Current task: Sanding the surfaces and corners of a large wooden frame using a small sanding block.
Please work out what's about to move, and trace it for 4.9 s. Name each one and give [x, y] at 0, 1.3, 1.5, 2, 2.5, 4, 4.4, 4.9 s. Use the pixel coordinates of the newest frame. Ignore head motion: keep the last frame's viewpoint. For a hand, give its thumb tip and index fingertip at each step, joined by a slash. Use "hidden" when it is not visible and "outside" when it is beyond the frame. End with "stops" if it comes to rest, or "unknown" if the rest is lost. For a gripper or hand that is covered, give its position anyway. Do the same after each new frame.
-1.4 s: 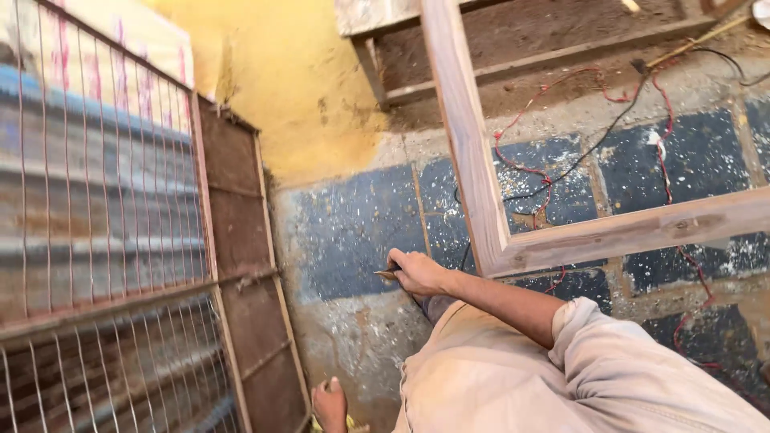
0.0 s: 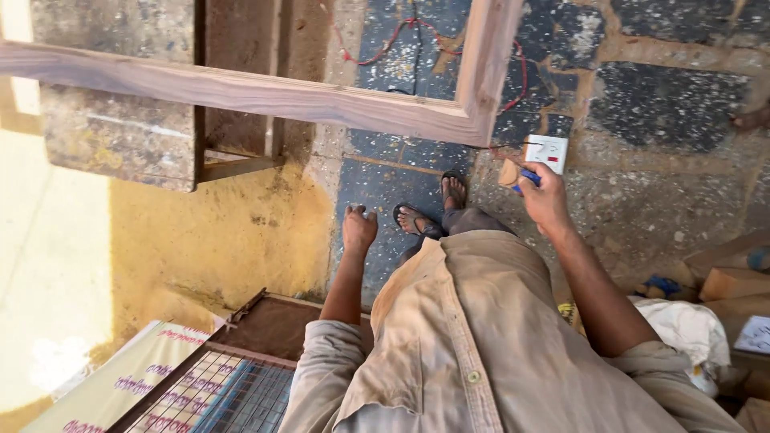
small blue-handled sanding/scraping tool: [517, 177] [461, 233] [501, 253] [619, 249] [638, 199] [321, 160] [176, 141] [61, 92]
left hand: [372, 211]/[361, 207] [336, 144]/[332, 128] [386, 143]/[383, 125] [439, 125]/[418, 99] [436, 124]/[391, 99] [367, 328]/[363, 333] [273, 341]/[271, 345] [212, 318]/[214, 321]
right hand: [520, 179]/[519, 168] [465, 234]/[469, 226] [508, 254]/[513, 246] [625, 252]/[629, 242] [651, 197]/[650, 190] [317, 153]/[311, 146] [178, 141]/[170, 131] [66, 95]/[55, 86]

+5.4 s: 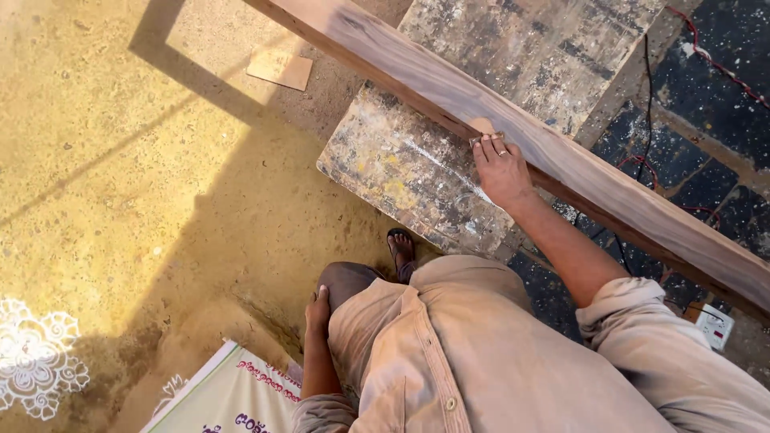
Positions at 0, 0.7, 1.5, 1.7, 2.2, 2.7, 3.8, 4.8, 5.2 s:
small blue-handled sanding/scraping tool: [482, 131] [484, 132] [546, 132] [529, 132] [534, 141] [583, 161] [539, 141] [524, 146] [575, 148]
left hand: [326, 282]/[320, 288] [285, 250]/[282, 250] [328, 115]/[330, 107] [410, 43]/[412, 27] [441, 35]/[429, 28] [440, 33]/[430, 32] [441, 35]/[427, 43] stops
right hand: [487, 161]/[482, 137] [499, 149]/[481, 133] [546, 148]/[551, 129] [529, 156]/[535, 131] [535, 165]/[540, 139] [574, 167]/[579, 154] [532, 165]/[542, 138] [529, 160]/[533, 141] [569, 179]/[580, 147]

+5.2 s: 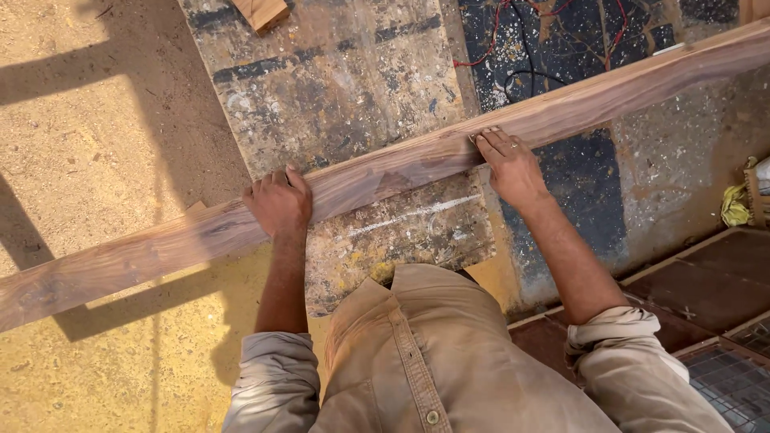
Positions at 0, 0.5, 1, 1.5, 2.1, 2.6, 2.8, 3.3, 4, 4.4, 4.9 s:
small blue-handled sanding/scraping tool: [476, 140] [474, 145] [493, 136] [505, 134] [520, 128] [548, 116] [514, 125] [464, 153] [500, 132] [512, 124] [526, 126]
right hand: [496, 166]/[480, 138] [492, 162]/[477, 140] [510, 159]/[495, 134] [521, 157]/[509, 130] [537, 153]/[524, 125] [552, 127]/[548, 106] [521, 137]/[517, 117] [484, 166]/[472, 145] [518, 156]/[502, 132] [528, 149]/[514, 124] [545, 144]/[529, 124]

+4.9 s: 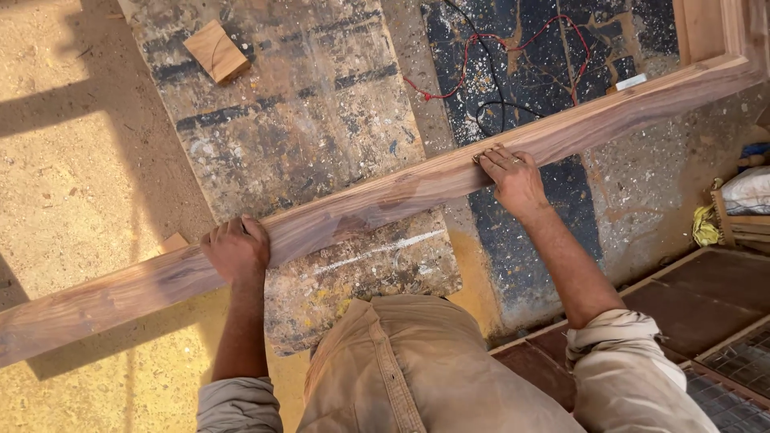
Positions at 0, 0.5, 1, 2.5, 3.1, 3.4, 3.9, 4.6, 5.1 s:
small blue-handled sanding/scraping tool: [480, 159] [504, 143] [410, 179] [531, 144] [521, 147] [554, 132] [501, 156] [536, 135] [566, 122]
right hand: [499, 176]/[482, 157] [513, 153]/[507, 139] [420, 198]/[416, 179] [551, 170]/[537, 142] [536, 167]/[523, 146] [554, 150]/[545, 130] [527, 162]/[512, 151] [551, 161]/[537, 137] [574, 139]/[562, 117]

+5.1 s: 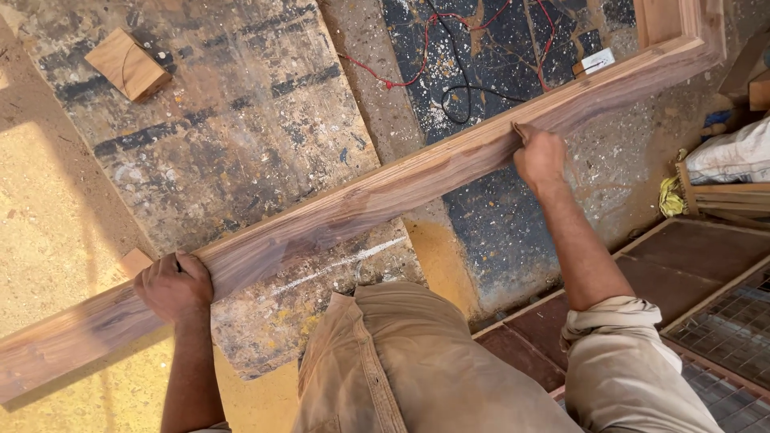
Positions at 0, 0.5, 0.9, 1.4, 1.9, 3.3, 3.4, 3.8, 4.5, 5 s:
small blue-handled sanding/scraping tool: [519, 131] [494, 147] [504, 139] [510, 141] [515, 141] [245, 359] [195, 394] outside outside outside
left hand: [178, 248]/[178, 259] [178, 248]/[180, 261] [176, 250]/[180, 264] [179, 250]/[179, 260] [182, 252]/[183, 257] outside outside outside outside outside
right hand: [527, 148]/[515, 125] [515, 167]/[495, 144] [524, 164]/[508, 139] [526, 168]/[509, 143] [520, 154]/[512, 134] [260, 378]/[239, 346] [209, 410]/[181, 380] outside outside outside

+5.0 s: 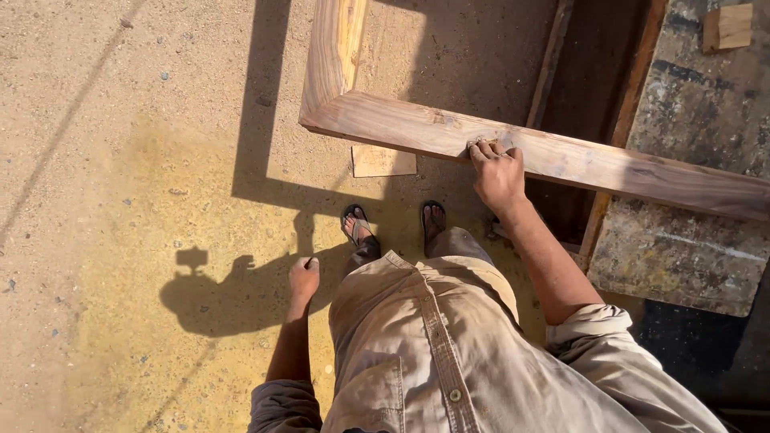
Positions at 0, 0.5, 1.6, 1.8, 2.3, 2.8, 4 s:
small blue-handled sanding/scraping tool: [478, 146] [465, 155] [500, 146] [503, 163] [484, 142] [501, 152] [505, 141]
left hand: [316, 256]/[312, 257] [337, 122]/[296, 111] stops
right hand: [488, 167]/[474, 147] [476, 179]/[463, 156] [510, 176]/[501, 146] [520, 186]/[507, 163] [488, 154]/[487, 149] [500, 168]/[497, 147] [509, 171]/[504, 141]

